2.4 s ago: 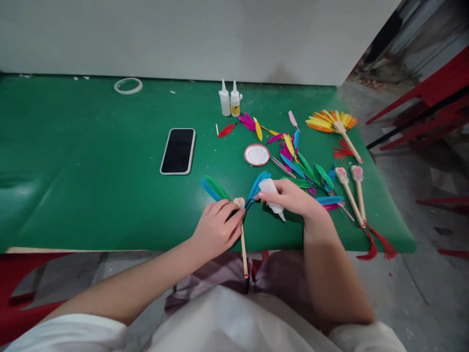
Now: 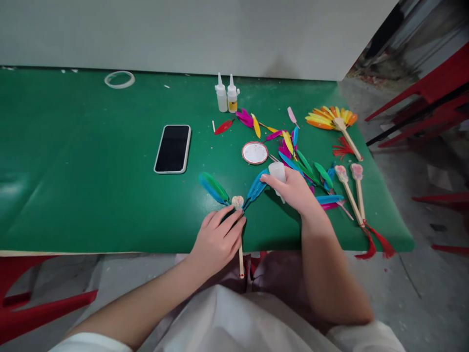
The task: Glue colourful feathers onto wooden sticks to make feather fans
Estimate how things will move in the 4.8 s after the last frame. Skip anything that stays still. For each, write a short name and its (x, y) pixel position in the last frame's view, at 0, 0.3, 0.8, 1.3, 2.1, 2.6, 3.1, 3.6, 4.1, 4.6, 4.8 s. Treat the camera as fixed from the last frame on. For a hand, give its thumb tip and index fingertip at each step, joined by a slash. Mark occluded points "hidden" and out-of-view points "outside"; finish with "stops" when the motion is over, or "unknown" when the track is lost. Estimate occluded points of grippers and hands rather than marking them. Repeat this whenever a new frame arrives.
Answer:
wooden fan stick with blue and green feathers: (239, 213) (239, 214) (239, 214) (239, 214) (239, 214) (239, 214) (238, 214) (238, 214) (238, 212) (237, 206) (234, 191)
white glue bottle: (278, 179) (277, 180) (272, 184) (279, 180) (273, 182) (273, 183) (273, 183) (277, 187) (312, 173) (327, 168) (338, 166)
long blue feather: (257, 187) (257, 188) (255, 189) (257, 187) (256, 189) (256, 188) (257, 189) (257, 188) (260, 186) (265, 184) (228, 130)
left hand: (240, 232)/(246, 221) (240, 233)/(247, 221) (240, 232)/(247, 221) (240, 232)/(247, 221) (240, 232)/(247, 220) (239, 233)/(246, 221) (233, 231)/(241, 220) (240, 227)/(242, 209) (244, 228)/(242, 210) (233, 226)/(241, 200) (228, 215)/(226, 187)
right hand: (263, 176)/(268, 182) (261, 178)/(269, 185) (256, 186)/(261, 190) (262, 179)/(266, 184) (257, 186)/(268, 191) (257, 187)/(268, 191) (257, 188)/(265, 191) (260, 190)/(262, 192) (298, 168)/(293, 172) (315, 158)/(311, 166) (326, 157)/(320, 163)

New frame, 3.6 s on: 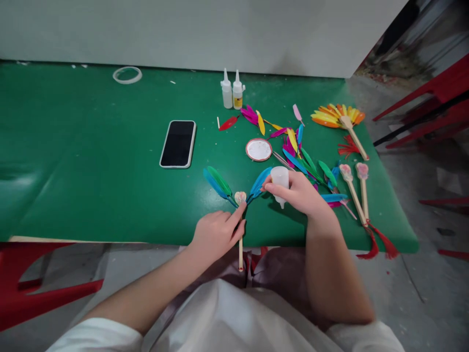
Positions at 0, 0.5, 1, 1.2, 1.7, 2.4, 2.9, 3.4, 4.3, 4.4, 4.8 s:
wooden fan stick with blue and green feathers: (240, 209) (241, 208) (240, 202) (237, 187) (254, 184) (255, 188) (249, 183) (241, 184) stops
white glue bottle: (280, 184) (316, 169) (331, 165) (343, 163) (328, 167) (331, 166) (331, 166) (331, 166) (313, 172) (310, 171) (306, 170)
long blue feather: (260, 184) (263, 182) (269, 181) (233, 125) (213, 124) (222, 131) (222, 133) (202, 138) (279, 139) (272, 137) (278, 145)
left hand: (242, 222)/(245, 205) (246, 223)/(245, 206) (235, 221)/(244, 196) (231, 209)/(229, 182) (246, 203)/(257, 194) (248, 205)/(258, 197) (242, 199)/(251, 192) (240, 197)/(247, 191) (243, 198)/(240, 188) stops
right hand: (263, 186)/(265, 189) (302, 164)/(296, 169) (320, 155)/(316, 163) (330, 154)/(324, 160) (318, 158)/(313, 163) (325, 156)/(319, 162) (324, 156)/(317, 162) (323, 158)/(314, 162) (304, 161)/(295, 159) (301, 160)/(292, 151) (290, 162)/(297, 159)

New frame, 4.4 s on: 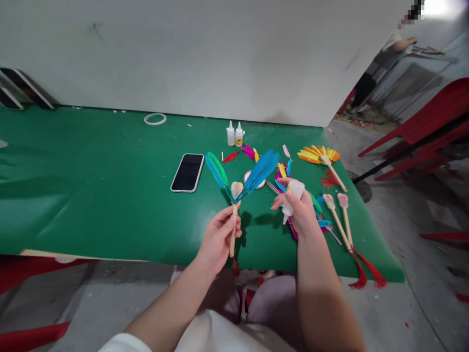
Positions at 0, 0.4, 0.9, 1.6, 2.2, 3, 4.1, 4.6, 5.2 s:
wooden fan stick with blue and green feathers: (236, 201) (237, 204) (241, 208) (235, 208) (230, 205) (224, 204) (240, 208) stops
white glue bottle: (292, 198) (289, 197) (279, 197) (275, 199) (279, 212) (276, 199) (287, 204) (284, 205) (281, 206)
long blue feather: (262, 171) (267, 177) (273, 182) (271, 187) (273, 205) (265, 191) (252, 194) stops
left hand: (240, 217)/(237, 208) (242, 217)/(236, 209) (245, 215)/(242, 211) (240, 208)/(238, 217) (233, 204)/(237, 208) (228, 205)/(232, 210) (247, 214)/(247, 209) (249, 215)/(251, 213) (244, 212)/(248, 220)
right hand: (284, 189)/(279, 181) (275, 190)/(282, 188) (261, 196)/(271, 193) (255, 199)/(265, 194) (252, 209)/(264, 204) (260, 204)/(270, 203) (263, 199)/(278, 200) (260, 198)/(275, 201) (257, 200)/(272, 202)

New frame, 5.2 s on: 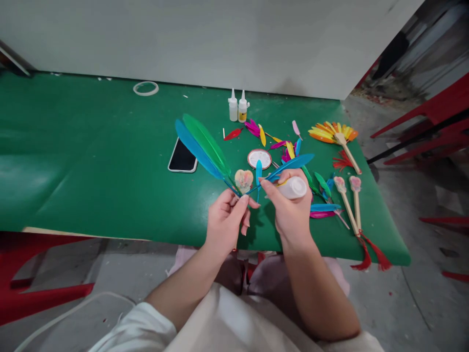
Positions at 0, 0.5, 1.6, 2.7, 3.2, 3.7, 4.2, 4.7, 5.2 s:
wooden fan stick with blue and green feathers: (243, 191) (244, 189) (212, 139) (251, 173) (245, 171) (251, 177) (240, 169) (235, 166) (254, 179)
white glue bottle: (292, 189) (290, 185) (257, 176) (306, 178) (327, 177) (334, 175) (335, 176) (269, 183) (274, 183)
long blue feather: (259, 174) (259, 174) (246, 175) (303, 162) (286, 164) (291, 177) (279, 160) (267, 142) (296, 166)
left hand: (249, 195)/(252, 203) (253, 198)/(253, 198) (220, 139)/(220, 144) (256, 178)/(256, 175) (252, 174)/(251, 175) (257, 180)/(254, 184) (248, 169)/(245, 175) (243, 165)/(244, 162) (262, 186)/(260, 176)
right hand: (264, 181)/(281, 185) (264, 180)/(280, 182) (256, 184)/(258, 175) (289, 165)/(305, 172) (308, 161)/(322, 168) (309, 168)/(322, 169) (320, 161)/(325, 166) (262, 188)/(269, 178) (272, 169)/(268, 170)

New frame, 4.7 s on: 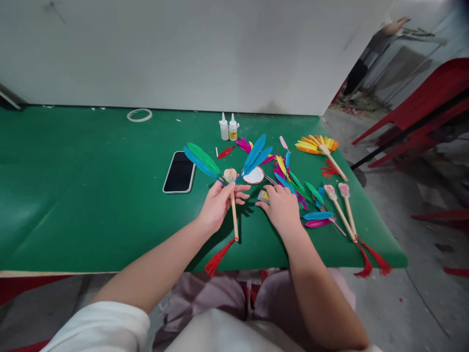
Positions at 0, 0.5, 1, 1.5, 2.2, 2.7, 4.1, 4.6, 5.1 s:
wooden fan stick with blue and green feathers: (231, 184) (249, 195) (250, 195) (251, 195) (250, 197) (243, 189) (246, 191) stops
long blue feather: (259, 159) (288, 180) (296, 187) (297, 182) (293, 182) (299, 174) (284, 177) stops
left hand: (238, 182)/(238, 179) (258, 201)/(255, 191) (257, 202)/(255, 195) (258, 203)/(256, 197) (257, 201)/(256, 197) (248, 191)/(250, 186) (252, 196)/(254, 191) (251, 195)/(253, 192) (255, 200)/(255, 192)
right hand: (258, 202)/(264, 192) (265, 184)/(262, 185) (265, 187)/(265, 188) (271, 182)/(270, 185) (272, 181)/(271, 183) (275, 181)/(275, 184) (264, 184)/(265, 190) (263, 185)/(262, 188) (259, 188)/(261, 188)

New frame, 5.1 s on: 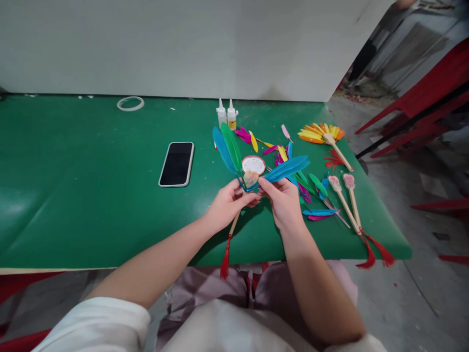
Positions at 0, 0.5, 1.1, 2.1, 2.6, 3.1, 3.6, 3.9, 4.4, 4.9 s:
left hand: (257, 193)/(256, 184) (254, 191)/(252, 190) (254, 191)/(253, 188) (251, 188)/(249, 187) (254, 190)/(254, 183) (253, 190)/(253, 184) stops
right hand: (260, 180)/(262, 180) (256, 182)/(257, 182) (256, 182)/(257, 181) (251, 187)/(253, 188) (258, 180)/(259, 177) (255, 182)/(257, 181) (254, 183)/(254, 183) (255, 182)/(256, 179) (254, 182)/(255, 182) (254, 183)/(254, 183)

